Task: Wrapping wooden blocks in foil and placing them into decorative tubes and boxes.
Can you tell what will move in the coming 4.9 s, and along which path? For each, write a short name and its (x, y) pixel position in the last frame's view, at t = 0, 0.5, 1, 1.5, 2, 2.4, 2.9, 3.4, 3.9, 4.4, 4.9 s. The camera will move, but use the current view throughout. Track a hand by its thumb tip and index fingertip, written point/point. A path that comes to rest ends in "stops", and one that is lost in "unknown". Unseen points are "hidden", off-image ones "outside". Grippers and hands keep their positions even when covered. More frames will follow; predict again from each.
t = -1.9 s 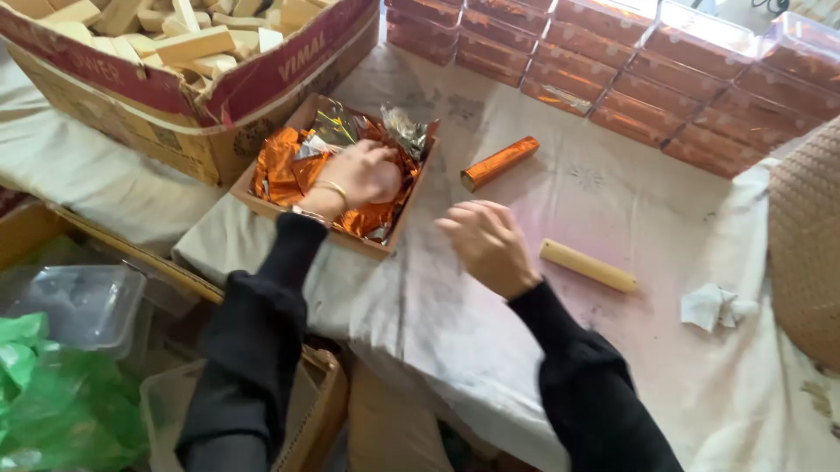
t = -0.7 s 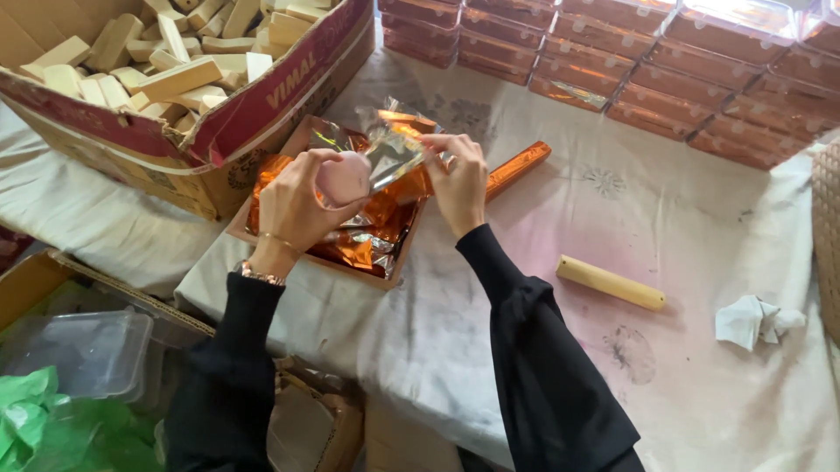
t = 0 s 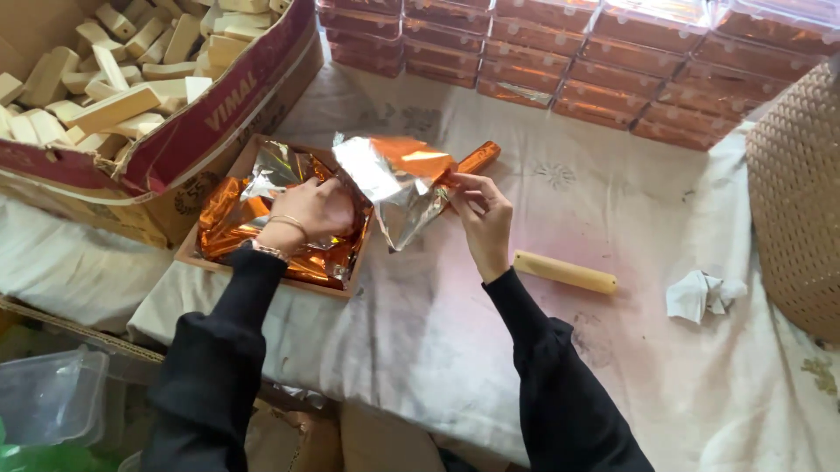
orange and silver foil sheet: (396, 181) (458, 194) (479, 215) (568, 228) (635, 228) (605, 232) (602, 237) (564, 241) (607, 247) (601, 282) (618, 270)
left hand: (349, 220)/(337, 185) (384, 185)/(377, 174) (449, 236)/(452, 214) (501, 211)/(508, 195) (554, 252)/(557, 235) (583, 286)/(563, 222) (554, 248)/(526, 205) (553, 255)/(526, 207) (562, 267)/(550, 217) (584, 311)/(596, 263) (592, 303)/(608, 270)
right hand: (454, 192)/(455, 176) (497, 206)/(496, 190) (531, 217)/(531, 198) (612, 236)/(611, 223) (613, 265)/(621, 254) (605, 282)/(614, 265) (614, 279)/(621, 267) (614, 273)/(612, 258) (650, 256)/(656, 243) (638, 266)/(636, 243) (647, 263)/(652, 256)

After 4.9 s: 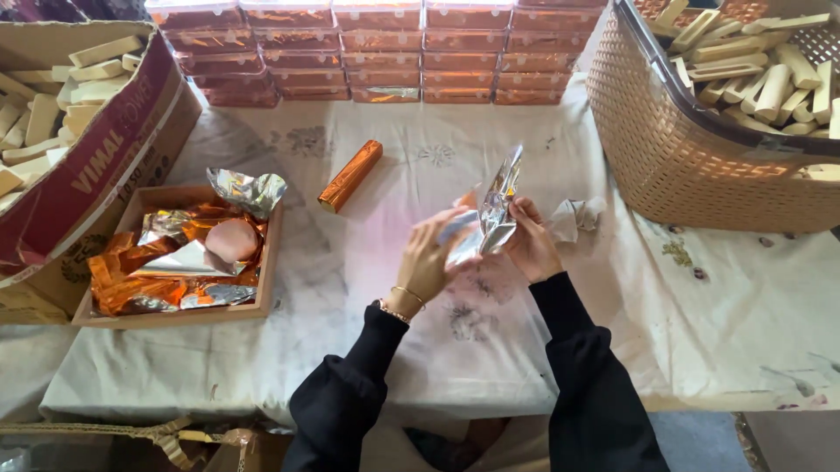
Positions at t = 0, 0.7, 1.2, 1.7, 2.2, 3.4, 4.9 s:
orange and silver foil sheet: (486, 216) (432, 195) (411, 203) (433, 187) (434, 225) (444, 219) (440, 217)
long pale wooden block: (455, 234) (455, 234) (460, 241) (461, 240) (507, 216) (450, 242) (451, 236)
left hand: (471, 248)/(470, 216) (431, 228)/(445, 203) (430, 222)/(437, 198) (430, 223)/(436, 206) (446, 245)/(443, 225) (434, 252)/(413, 195) (424, 255)/(421, 204)
right hand: (516, 208)/(518, 201) (510, 205)/(513, 190) (469, 250)/(472, 222) (467, 254)/(466, 226) (504, 228)/(516, 210) (467, 256)/(459, 230) (484, 244)/(482, 214)

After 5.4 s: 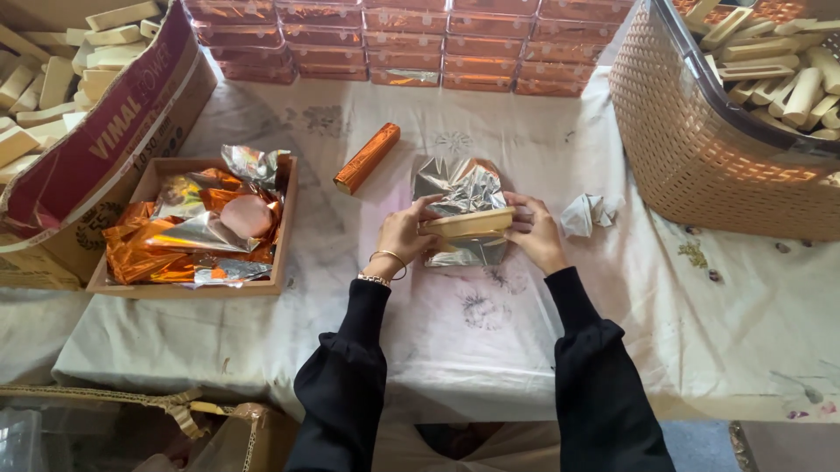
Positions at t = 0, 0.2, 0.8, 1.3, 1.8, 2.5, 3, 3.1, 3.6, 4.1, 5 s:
orange and silver foil sheet: (461, 205) (461, 205) (461, 205) (461, 204) (463, 202) (464, 203) (465, 205) (466, 206) (468, 204) (471, 204) (480, 220)
left hand: (437, 239)/(440, 194) (438, 240)/(442, 196) (440, 241)/(443, 198) (441, 241)/(444, 200) (441, 245)/(446, 208) (448, 241)/(444, 225) (440, 236)/(441, 224) (441, 234)/(441, 223) (431, 226)/(422, 201) (429, 226)/(425, 196) (449, 233)/(443, 224)
right hand: (504, 233)/(508, 197) (506, 233)/(509, 198) (506, 236)/(503, 204) (502, 237)/(498, 205) (497, 241)/(493, 216) (497, 241)/(492, 220) (504, 226)/(505, 219) (503, 224)/(505, 219) (506, 218)/(509, 216) (507, 216)/(510, 213) (512, 221)/(511, 211)

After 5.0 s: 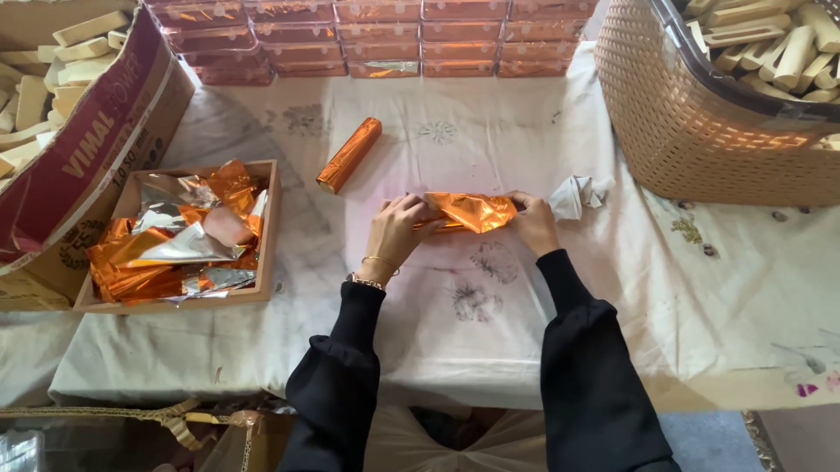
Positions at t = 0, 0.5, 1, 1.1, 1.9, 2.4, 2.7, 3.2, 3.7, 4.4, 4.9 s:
orange and silver foil sheet: (466, 211) (456, 213) (455, 206) (455, 209) (452, 199) (451, 199) (454, 201) (455, 201) (455, 205) (456, 204) (461, 199)
left hand: (437, 225)/(431, 217) (434, 233)/(427, 221) (434, 228)/(430, 212) (434, 228)/(429, 212) (433, 227)/(423, 213) (430, 214)/(411, 212) (425, 210)/(409, 211) (425, 209)/(400, 186) (431, 216)/(400, 177) (433, 217)/(404, 178) (434, 214)/(421, 196)
right hand: (503, 208)/(501, 199) (504, 205)/(511, 192) (481, 227)/(477, 197) (483, 230)/(480, 205) (486, 222)/(485, 201) (488, 220)/(490, 200) (489, 213)/(497, 201) (488, 212)/(496, 203) (491, 216)/(497, 204) (490, 217)/(503, 179) (494, 217)/(507, 180)

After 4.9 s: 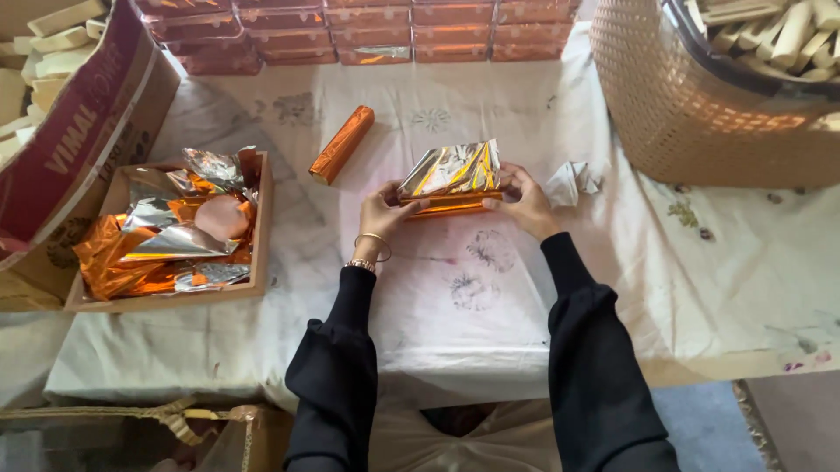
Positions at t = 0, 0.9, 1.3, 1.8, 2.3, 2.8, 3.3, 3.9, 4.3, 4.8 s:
orange and silver foil sheet: (450, 186) (456, 199) (454, 202) (460, 199) (453, 200) (455, 205) (466, 207) (456, 199) (380, 162) (357, 157)
long pale wooden block: (450, 203) (457, 210) (455, 211) (460, 206) (454, 205) (455, 205) (466, 207) (456, 199) (380, 162) (357, 157)
left hand: (424, 202)/(410, 184) (427, 207)/(413, 178) (422, 203)/(411, 183) (421, 197)/(417, 188) (426, 198)/(417, 194) (435, 221)/(430, 192) (433, 217)/(429, 206) (430, 212)/(428, 198) (376, 189)/(360, 173) (348, 187)/(331, 172)
right hand: (484, 203)/(495, 166) (490, 193)/(490, 188) (489, 208)/(495, 198) (491, 198)/(497, 189) (491, 194)/(490, 180) (493, 203)/(492, 191) (495, 208)/(495, 189) (485, 201)/(487, 185) (508, 190)/(501, 178) (497, 197)/(492, 191)

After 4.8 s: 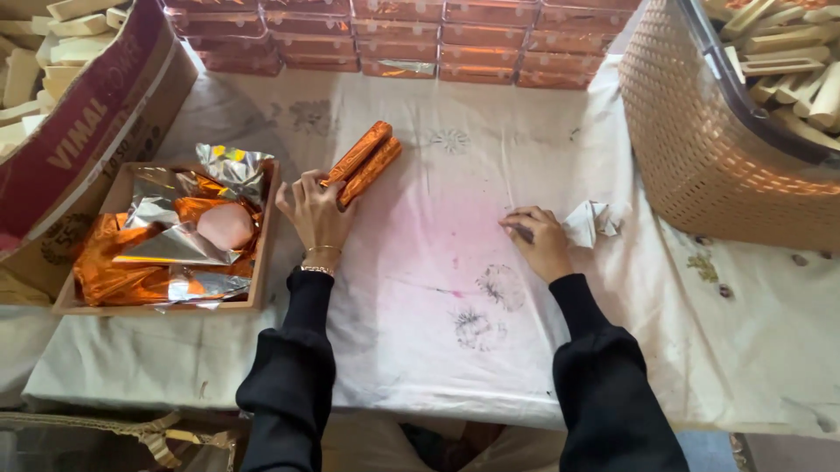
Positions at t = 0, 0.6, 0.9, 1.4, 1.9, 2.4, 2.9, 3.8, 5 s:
orange and silver foil sheet: (370, 172) (385, 182) stops
long pale wooden block: (370, 172) (385, 182) stops
crumpled white cloth: (589, 222) (569, 224) (575, 217) (546, 258) (525, 268) (522, 266) (519, 263) (514, 261) (508, 255)
left hand: (357, 202)/(342, 185) (371, 200)/(357, 175) (454, 229)/(451, 200) (536, 258)/(531, 255) (516, 272)/(509, 274) (514, 268)/(505, 271) (510, 265)/(501, 268) (505, 264)/(494, 265) (504, 256)/(495, 256)
right hand: (509, 229)/(504, 222) (557, 231)/(561, 209) (574, 224)/(566, 209) (727, 104)/(728, 98) (781, 184)/(814, 177) (839, 226)/(830, 211) (811, 140)/outside (775, 206)/(790, 207) (764, 178)/(812, 183)

